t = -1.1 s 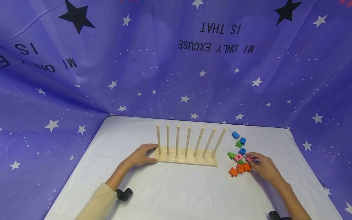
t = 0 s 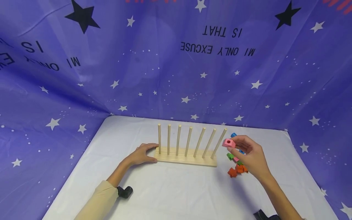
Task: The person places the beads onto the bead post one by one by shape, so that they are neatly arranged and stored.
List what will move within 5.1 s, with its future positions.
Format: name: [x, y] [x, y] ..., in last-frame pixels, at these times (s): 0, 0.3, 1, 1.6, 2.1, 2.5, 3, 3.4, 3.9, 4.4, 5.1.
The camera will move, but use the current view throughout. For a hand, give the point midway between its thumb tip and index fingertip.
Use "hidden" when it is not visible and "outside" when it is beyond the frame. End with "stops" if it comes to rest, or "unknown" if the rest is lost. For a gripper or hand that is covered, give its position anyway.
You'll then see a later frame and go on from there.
pink trapezoid bead: [229, 144] [200, 139] [162, 124] [159, 124] [159, 130] [160, 145] [160, 150] stops
right hand: [229, 146] [201, 141] [162, 125] [158, 124] [159, 131] [158, 146] [159, 151] [159, 151] [170, 159] [216, 160] [236, 158]

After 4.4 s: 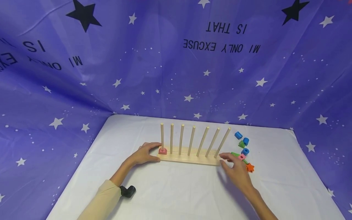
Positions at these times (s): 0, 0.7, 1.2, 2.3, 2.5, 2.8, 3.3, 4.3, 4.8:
pink trapezoid bead: [242, 157] [241, 159] [241, 157] [231, 147] [222, 145] [200, 138] [169, 126] [162, 130] [163, 147]
right hand: [220, 160] [240, 158] [240, 159] [230, 147] [221, 145] [198, 139] [167, 126] [161, 130] [161, 148]

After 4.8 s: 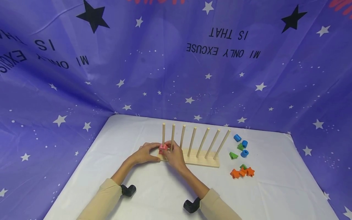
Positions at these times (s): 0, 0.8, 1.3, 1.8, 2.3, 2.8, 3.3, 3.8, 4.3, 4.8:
green triangle bead: [234, 156] [234, 156] [234, 156] [234, 156] [232, 155] [230, 154] [234, 149] [241, 128] [194, 121] [175, 122]
right hand: [162, 148] [171, 155] [213, 159] [235, 156] [231, 157] [230, 156] [235, 150] [241, 130] [194, 122] [174, 121]

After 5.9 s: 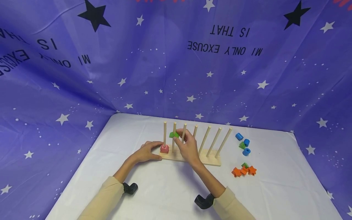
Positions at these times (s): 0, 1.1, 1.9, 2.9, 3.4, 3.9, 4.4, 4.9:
green triangle bead: [174, 135] [174, 150] stops
green triangle bead: [243, 145] [243, 145] [243, 145] [243, 145] [242, 145] [242, 142] [251, 132] [244, 122]
right hand: [174, 134] [172, 150] [191, 158] [244, 145] [243, 146] [242, 142] [253, 132] [245, 122]

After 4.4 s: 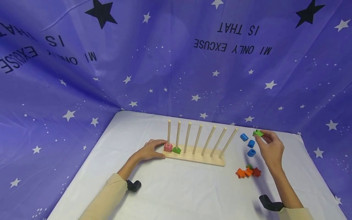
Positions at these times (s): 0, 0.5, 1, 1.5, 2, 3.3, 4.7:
green triangle bead: [258, 133] [251, 123] [210, 122] [184, 120] [180, 121] [177, 147] [177, 148]
right hand: [259, 134] [251, 123] [211, 123] [183, 120] [179, 122] [177, 149] [251, 165]

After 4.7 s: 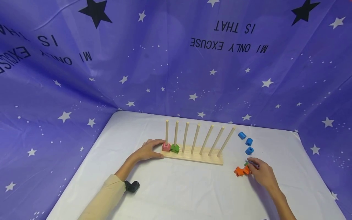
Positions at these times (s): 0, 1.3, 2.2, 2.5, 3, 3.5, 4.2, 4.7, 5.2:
green triangle bead: [247, 164] [256, 157] [216, 133] [193, 125] [180, 120] [178, 122] [176, 143] stops
right hand: [249, 163] [256, 158] [216, 136] [192, 127] [179, 120] [177, 122] [174, 142] [175, 146] [197, 155]

